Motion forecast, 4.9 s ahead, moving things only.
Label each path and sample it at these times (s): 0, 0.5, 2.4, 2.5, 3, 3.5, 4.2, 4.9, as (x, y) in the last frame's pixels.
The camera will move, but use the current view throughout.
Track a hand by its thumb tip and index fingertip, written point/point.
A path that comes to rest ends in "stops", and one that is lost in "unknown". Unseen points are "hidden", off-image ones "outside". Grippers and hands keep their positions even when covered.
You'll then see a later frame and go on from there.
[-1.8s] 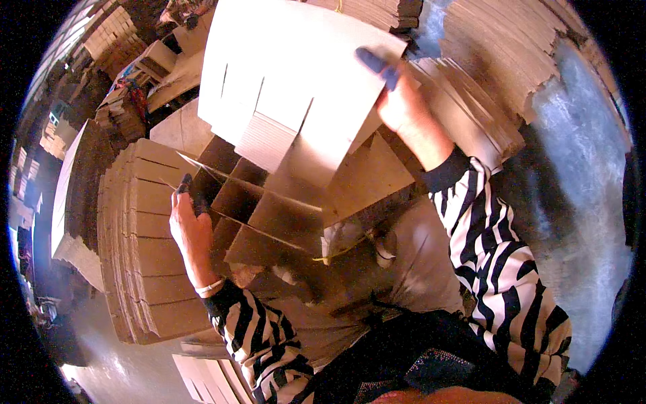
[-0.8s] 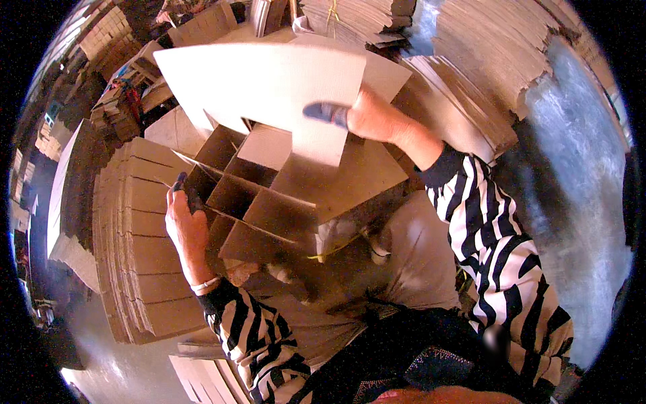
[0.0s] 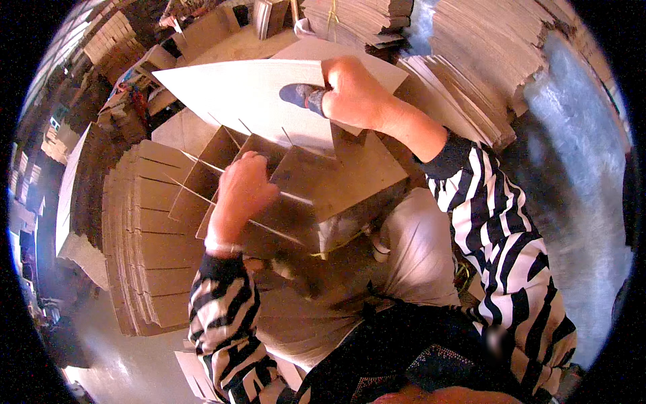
cardboard divider grid: (278, 197) (273, 174) (300, 183) (308, 184) (273, 173) stops
three-slot cardboard sheet: (257, 101) (275, 140) hidden hidden hidden hidden hidden hidden
three-slot cardboard sheet: (318, 53) (318, 53) (321, 56) (326, 56) (311, 58) (315, 59) (321, 58) (315, 78)
left hand: (267, 180)/(262, 170) (210, 182)/(210, 154) (277, 169)/(280, 154) (284, 170)/(288, 155) (227, 139)/(220, 126) (249, 144)/(236, 130) (249, 148)/(241, 138) (233, 161)/(235, 145)
right hand: (293, 97)/(293, 85) (338, 172)/(339, 168) (365, 57)/(361, 63) (370, 59)/(362, 62) (384, 79)/(365, 73) (396, 73)/(378, 72) (385, 54)/(371, 57) (365, 71)/(359, 76)

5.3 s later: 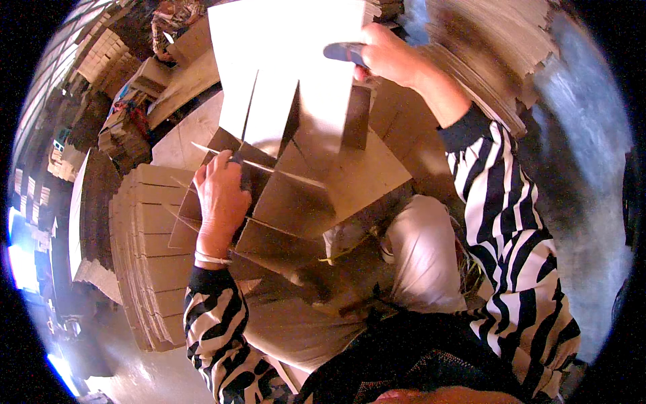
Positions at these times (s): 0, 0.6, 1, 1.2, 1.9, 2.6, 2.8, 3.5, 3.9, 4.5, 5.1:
cardboard divider grid: (271, 197) (271, 197) (270, 193) (268, 196) (277, 175) (268, 180) (265, 187) (269, 183) (283, 177) (290, 156) (276, 170)
three-slot cardboard sheet: (288, 66) (302, 71) (284, 79) (269, 90) (311, 87) hidden hidden hidden hidden hidden hidden
three-slot cardboard sheet: hidden hidden hidden hidden (408, 119) (319, 47) (292, 82) (318, 57) (317, 57) (300, 78) hidden
left hand: (237, 189)/(237, 173) (238, 169)/(235, 155) (234, 164)/(228, 151) (227, 162)/(222, 152) (219, 185)/(219, 165) (194, 215)/(192, 191) (190, 235)/(187, 209) (184, 244)/(182, 225) (263, 134)/(257, 126) (264, 129)/(261, 119) (243, 218)/(238, 193)
right hand: (353, 53)/(336, 58) (382, 62)/(367, 65) (351, 71)/(355, 80) (324, 96)/(344, 98) (416, 145)/(423, 108) (436, 31)/(432, 15) (363, 45)/(354, 30) (356, 27)/(350, 15) (363, 28)/(355, 2) (343, 111)/(314, 95) (327, 135)/(321, 125)

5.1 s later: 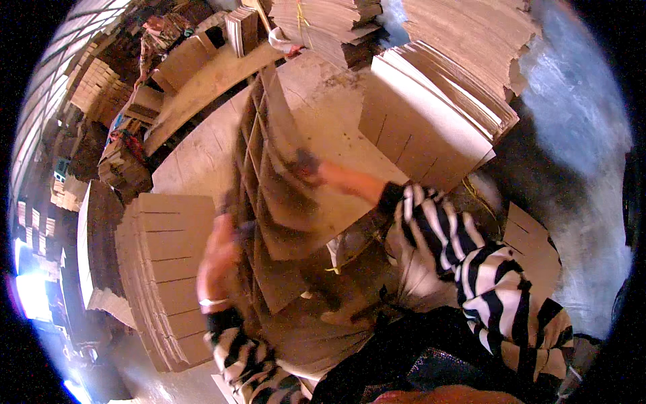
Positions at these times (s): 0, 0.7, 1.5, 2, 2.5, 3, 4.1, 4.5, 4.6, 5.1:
cardboard divider grid: (268, 192) (156, 289) outside (290, 383) (301, 385) (291, 362) stops
three-slot cardboard sheet: (419, 126) (414, 122) (352, 119) (345, 164) (319, 166) (269, 178) (251, 157) (221, 159) (230, 163) (273, 175)
long slotted cardboard strip: hidden hidden (206, 280) (206, 280) (206, 280) (206, 280) (197, 249) (229, 253) (243, 232) (298, 237)
left hand: (244, 238)/(237, 214) (125, 341)/(119, 328) outside outside outside (206, 319)/(189, 312) (158, 221)/(155, 222) (200, 201)/(207, 202) (219, 198)/(230, 198) (267, 205)/(277, 202)
right hand: (315, 150)/(309, 141) (470, 127)/(462, 105) (420, 99)/(415, 85) (393, 141)/(382, 128) (382, 155)/(380, 140) (320, 166)/(321, 159) (316, 175)/(311, 163) (316, 188)/(305, 173) (324, 190)/(311, 174) (330, 202)/(321, 191)

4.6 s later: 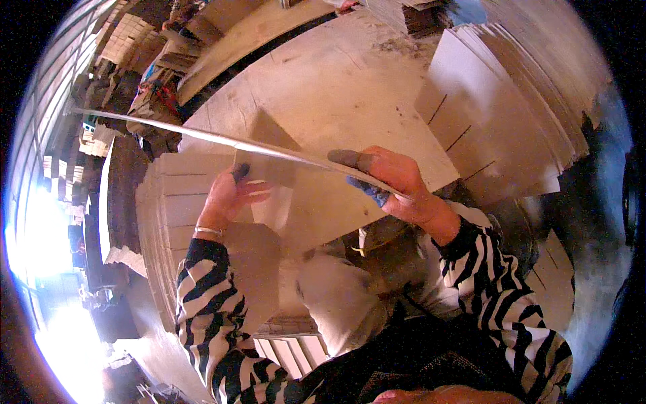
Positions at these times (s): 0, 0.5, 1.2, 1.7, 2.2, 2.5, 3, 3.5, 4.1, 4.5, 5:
three-slot cardboard sheet: (247, 146) (306, 154) (284, 154) (252, 170) (282, 163) (274, 149) (256, 169) (287, 162) (282, 162) (254, 169) (281, 157)
long slotted cardboard strip: (268, 202) (326, 217) (314, 234) (333, 243) (317, 231) (323, 222) (329, 245) (313, 232) (312, 236) (329, 237) (331, 226)
long slotted cardboard strip: (187, 197) (187, 197) (210, 223) (255, 226) (279, 226) (286, 223) (289, 239) (273, 231) (270, 230) (275, 240) (282, 228)
long slotted cardboard strip: hidden hidden hidden hidden (188, 212) (188, 212) (188, 212) (213, 224) (212, 218) (239, 228) (250, 219)
left hand: (241, 170)/(254, 169) (292, 190)/(305, 185) (164, 196)/(159, 194) (211, 170)/(225, 168) (243, 173)/(258, 175) (248, 184)/(263, 187) (245, 193)/(248, 197) (182, 185)/(170, 183) (171, 183)/(170, 178) (203, 175)/(210, 173) (214, 170)/(220, 172)
right hand: (362, 185)/(349, 165) (367, 190)/(358, 177) (368, 182)/(359, 172) (368, 206)/(354, 174) (368, 200)/(359, 170) (370, 187)/(358, 165) (362, 195)/(346, 175) (375, 188)/(360, 175) (367, 177)/(356, 164) (367, 179)/(360, 168) (385, 182)/(368, 164)

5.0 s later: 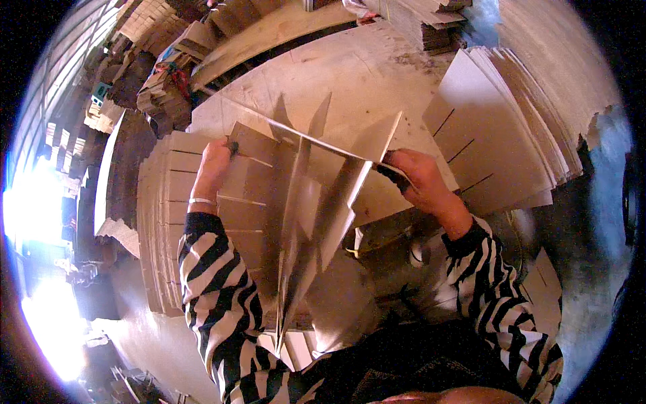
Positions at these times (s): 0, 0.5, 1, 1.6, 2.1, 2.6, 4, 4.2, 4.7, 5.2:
three-slot cardboard sheet: (308, 138) (292, 144) (282, 132) (274, 137) (271, 124) (301, 127) (276, 172) stops
long slotted cardboard strip: (338, 217) (337, 219) (336, 220) (334, 232) (337, 215) (328, 209) (306, 218) stops
long slotted cardboard strip: (298, 207) (293, 210) (295, 206) (291, 208) (300, 194) (297, 191) (291, 157) (291, 157) hidden hidden
long slotted cardboard strip: (257, 202) (246, 201) (254, 193) (253, 202) (266, 188) (265, 173) (257, 167) (257, 167) (238, 235) (216, 220)
three-slot cardboard sheet: (479, 136) (479, 136) (479, 136) (479, 136) (479, 136) (479, 136) (525, 74) (460, 73) (280, 156) (269, 168)
left hand: (229, 149)/(234, 152) (220, 137)/(224, 141) (226, 144)/(227, 142) (222, 148)/(225, 144) (230, 139)/(234, 138) (243, 120)/(246, 119) (196, 223)/(199, 209) (212, 231)/(198, 222) (221, 220)/(210, 207) (222, 229)/(211, 218)
right hand: (396, 180)/(383, 161) (398, 174)/(384, 159) (401, 173)/(387, 157) (405, 175)/(401, 154) (399, 178)/(394, 158) (409, 161)/(392, 139) (604, 152)/(611, 124) (578, 154)/(570, 121) (375, 119)/(366, 101) (339, 113)/(330, 107)

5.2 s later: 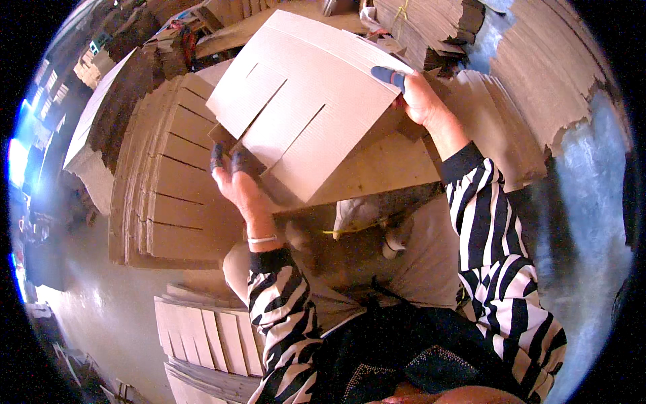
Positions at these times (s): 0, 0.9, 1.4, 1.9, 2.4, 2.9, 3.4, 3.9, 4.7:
long slotted cardboard strip: (341, 139) (341, 139) (341, 139) (403, 114) (414, 121) stops
long slotted cardboard strip: hidden (274, 164) (278, 159) (282, 158) (302, 162) (379, 110) stops
long slotted cardboard strip: (230, 146) (245, 141) (245, 141) (245, 141) (245, 141) (265, 154) (289, 156) (306, 153) (317, 110)
three-slot cardboard sheet: (303, 106) (301, 113) (259, 139) (316, 120) (320, 121) (342, 123) (346, 156) (339, 149) (357, 146)
left hand: (235, 155)/(223, 145) (256, 177)/(250, 160) (239, 180)/(236, 167) (294, 202)/(293, 194) (299, 200)/(293, 190) (295, 195)/(295, 183) (298, 200)/(298, 186) (266, 164)/(269, 148) (274, 143)/(263, 126)
right hand: (383, 71)/(372, 69) (369, 55)/(361, 52) (331, 121)/(329, 104) (383, 157)/(370, 157) (397, 182)/(387, 172) (425, 190)/(411, 179) (420, 195)/(409, 189) (430, 194)/(421, 191) (439, 194)/(422, 181)

